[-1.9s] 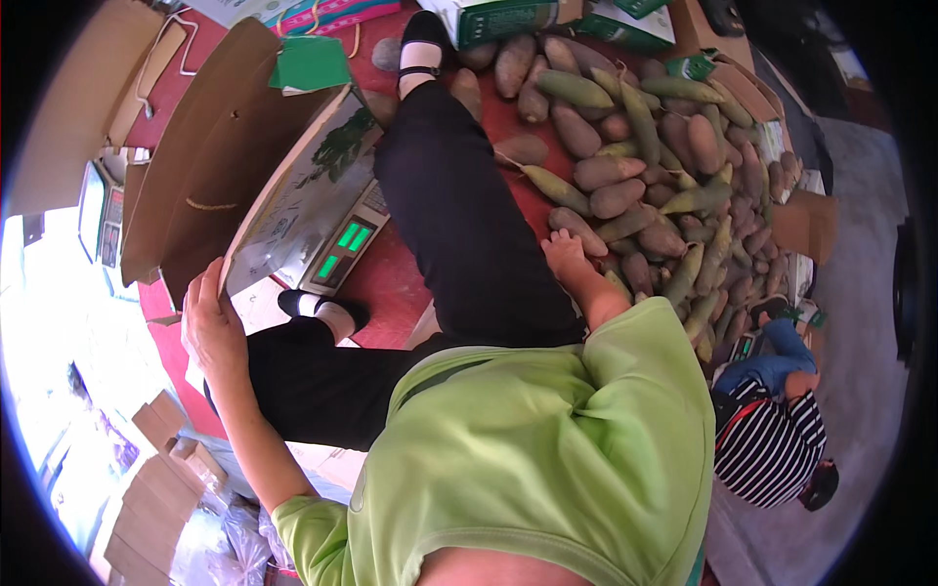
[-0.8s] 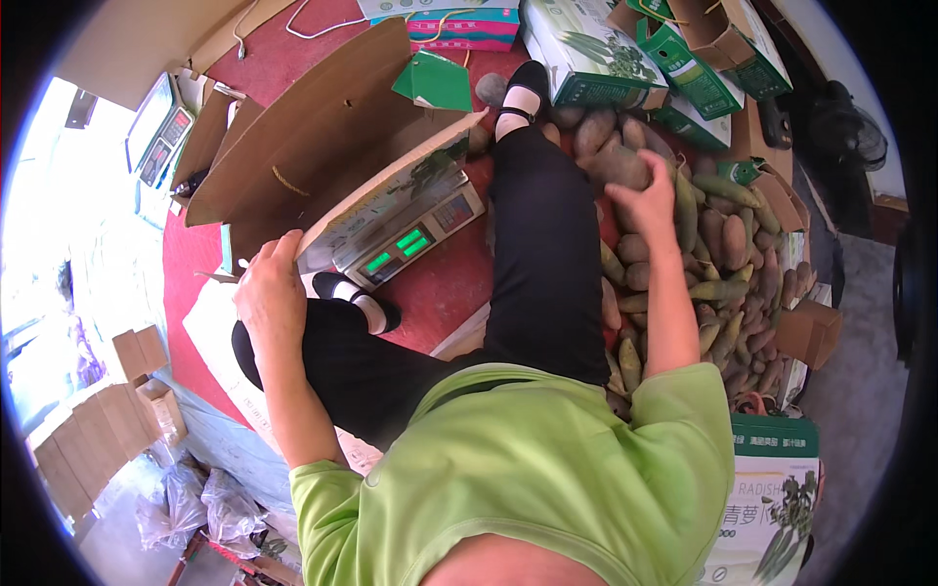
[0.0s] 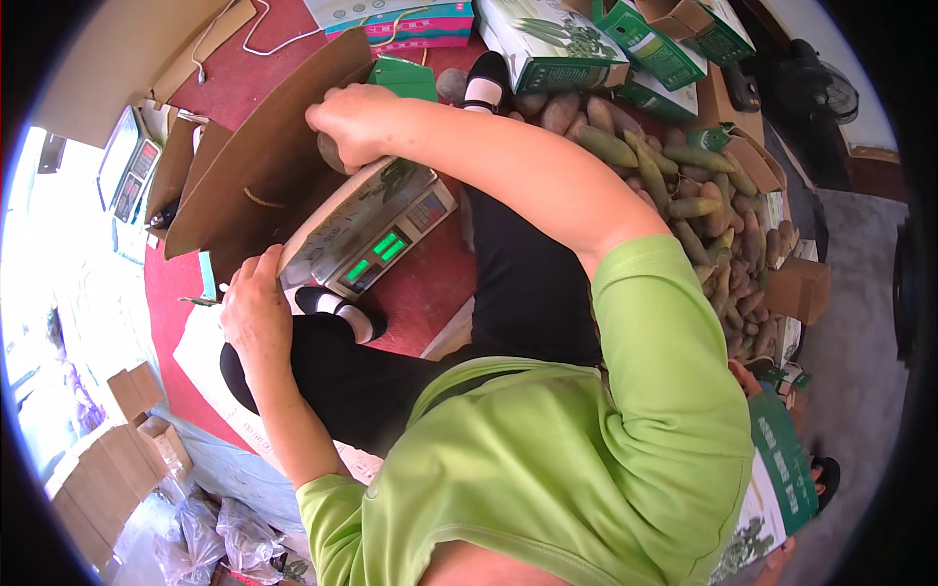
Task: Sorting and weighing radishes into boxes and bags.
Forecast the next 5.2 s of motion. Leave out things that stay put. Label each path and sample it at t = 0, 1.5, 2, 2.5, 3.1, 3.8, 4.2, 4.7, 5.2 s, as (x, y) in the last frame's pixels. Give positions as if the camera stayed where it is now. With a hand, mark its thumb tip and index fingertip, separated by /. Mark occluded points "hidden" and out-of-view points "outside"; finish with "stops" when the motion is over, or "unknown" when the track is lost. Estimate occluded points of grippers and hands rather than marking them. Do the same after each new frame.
green and white cardboard radish box: (300, 168) (318, 165) (303, 165) (303, 172) (296, 164) (318, 165) (318, 161) (318, 158) (306, 160)
stubby green radish: hidden (582, 262) (586, 216) (586, 105) (256, 187) hidden hidden hidden hidden
tapered green radish: (587, 235) (587, 235) (587, 235) (587, 235) (587, 235) (587, 235) (569, 226) hidden hidden
right hand: (355, 163)/(329, 134) (585, 269)/(587, 249) (577, 274)/(586, 251) (600, 122)/(631, 81) (283, 202)/(244, 173) (539, 101)/(532, 83) (572, 223)/(574, 216) (550, 225)/(551, 214) (590, 207)/(585, 209)

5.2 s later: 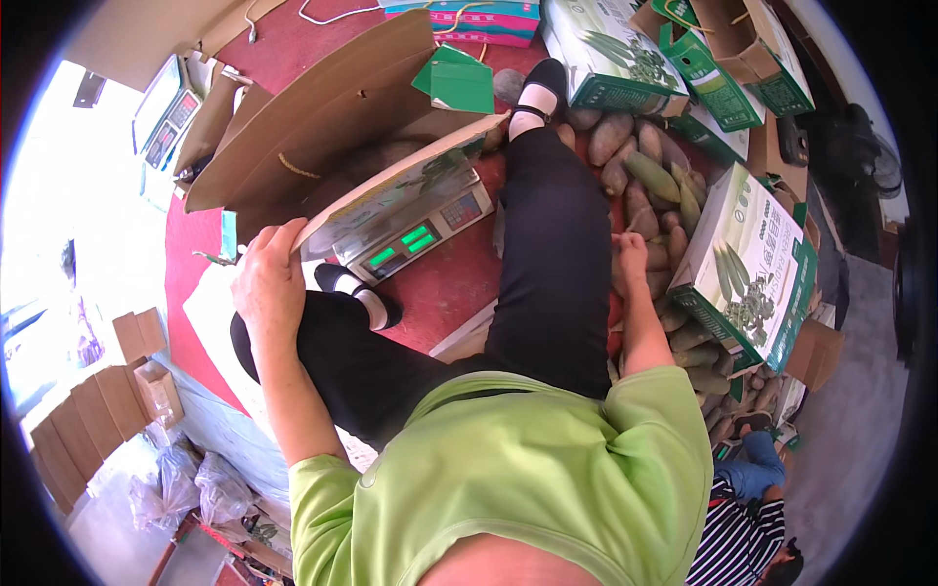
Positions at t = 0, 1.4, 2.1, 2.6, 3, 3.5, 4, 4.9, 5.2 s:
green and white cardboard radish box: (344, 144) (327, 157) (366, 148) (361, 147) (346, 142) (335, 142) (311, 162) (360, 148) (371, 148)
plump brownish radish: (594, 314) (594, 314) (594, 314) (580, 299) (591, 259) (615, 152) (311, 115) hidden hidden
right hand: (623, 232)/(618, 234) (328, 113)/(321, 104) (597, 261)/(603, 250) (570, 312)/(583, 281) (571, 302)/(583, 287) (611, 175)/(647, 139) (358, 139)/(347, 50) (581, 100)/(577, 82) (609, 248)/(614, 246)

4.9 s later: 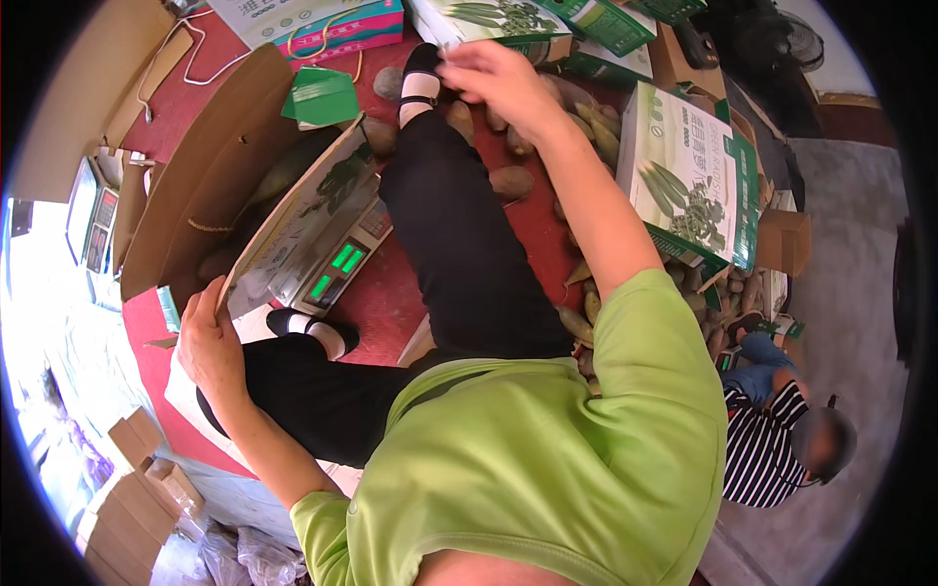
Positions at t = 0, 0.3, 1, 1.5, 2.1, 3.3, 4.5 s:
green and white cardboard radish box: (256, 190) (267, 187) (266, 189) (246, 189) (235, 202) (228, 219) (255, 193)
short brownish radish: (510, 182) (510, 182) (503, 181) (496, 157) (484, 116) hidden hidden
right hand: (447, 70)/(442, 55) (540, 205)/(545, 202) (514, 202)/(515, 170) (501, 240)/(500, 210) (494, 156)/(508, 114) (224, 201)/(204, 188) (586, 246)/(585, 254)

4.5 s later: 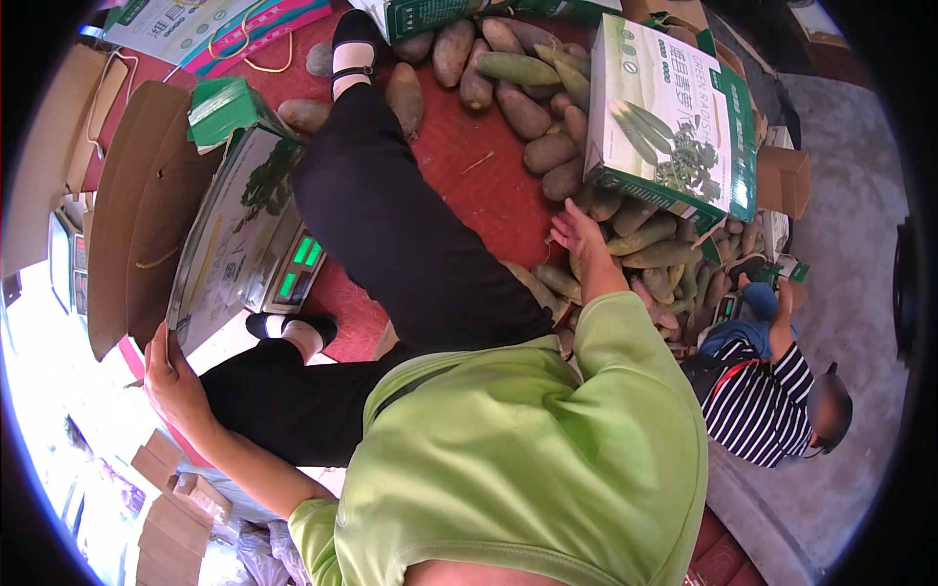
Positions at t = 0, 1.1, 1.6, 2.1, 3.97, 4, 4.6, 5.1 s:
green and white cardboard radish box: (191, 220) (177, 234) (176, 234) (177, 241) (191, 230) (190, 230) (180, 233) (179, 252)
long green radish: (531, 286) (521, 197) (275, 52) (171, 251) hidden hidden hidden hidden
slim green radish: hidden hidden hidden hidden (624, 238) (620, 239) (508, 190) (465, 93)
left hand: (167, 342)/(161, 323) (179, 350)/(174, 326) (181, 347)/(176, 325) (176, 342)/(172, 323) (170, 342)/(166, 322) (171, 342)/(166, 323) (176, 339)/(164, 319) (169, 335)/(141, 328)
right hand: (565, 198)/(567, 205) (528, 237)/(523, 235) (364, 90)/(358, 18) (184, 154)/(148, 118) (615, 228)/(607, 235) (612, 233)/(603, 239) (515, 233)/(512, 218) (492, 152)/(495, 102)

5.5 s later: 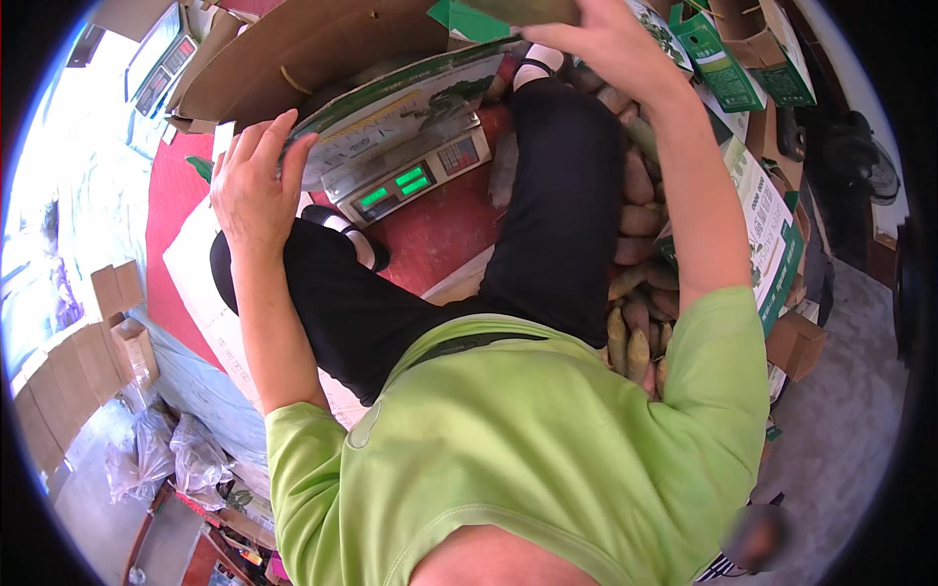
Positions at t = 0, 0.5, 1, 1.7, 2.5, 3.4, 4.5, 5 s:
green and white cardboard radish box: (349, 85) (348, 85) (345, 86) (345, 86) (336, 75) (225, 183) (306, 381) (306, 381)
left hand: (312, 136)/(292, 115) (303, 133)/(282, 113) (264, 127)/(250, 115) (136, 190)/(136, 181) (211, 154)/(234, 163) (184, 305)/(196, 284) (285, 462)/(295, 457) (192, 379)/(187, 371)
right hand: (532, 29)/outside (614, 59)/(610, 44) (616, 161)/(613, 153) (633, 67)/(626, 58) (494, 9)/(489, 20) (266, 50)/(285, 53) (261, 341)/(257, 324) (272, 119)/(269, 102)

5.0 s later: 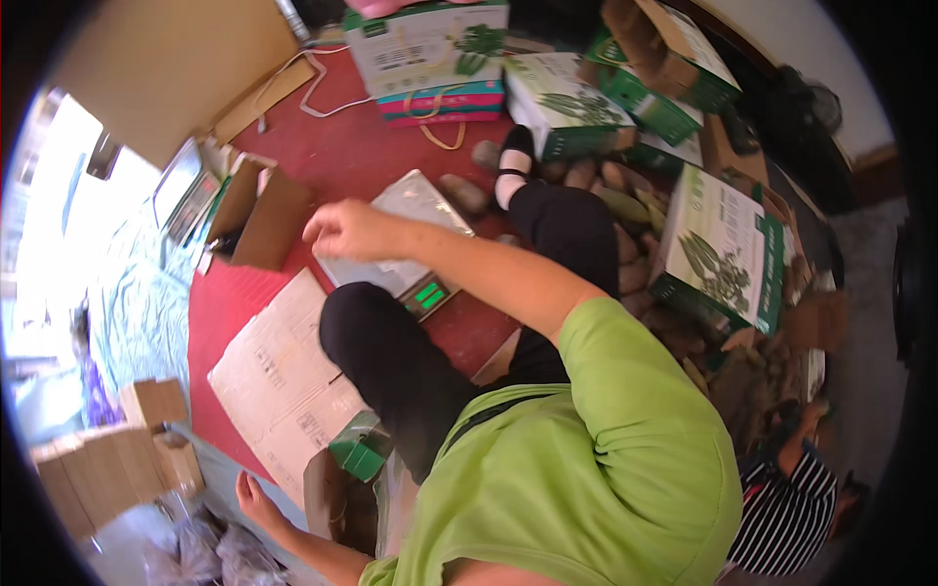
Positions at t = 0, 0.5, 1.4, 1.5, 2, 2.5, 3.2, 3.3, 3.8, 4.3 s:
green and white cardboard radish box: (718, 252) (718, 252) (718, 253) (719, 250) (731, 250) (659, 148) (367, 173) (363, 172) (357, 196) (360, 191)
left hand: (249, 476)/(242, 470) (375, 272)/(373, 251) (381, 289)/(375, 267) (381, 290)/(375, 268) (388, 291)/(383, 272) (394, 290)/(386, 272) (384, 296)/(376, 276) (383, 296)/(375, 272) (383, 292)/(374, 261) (330, 268)/(294, 230)
right hand: (317, 252)/(311, 238) (697, 199)/(695, 194) (739, 304)/(734, 308) (741, 297)/(740, 301) (781, 246)/(784, 249) (734, 119)/(738, 100) (432, 130)/(438, 117) (423, 131)/(422, 119) (460, 167)/(459, 160) (530, 144)/(527, 141)

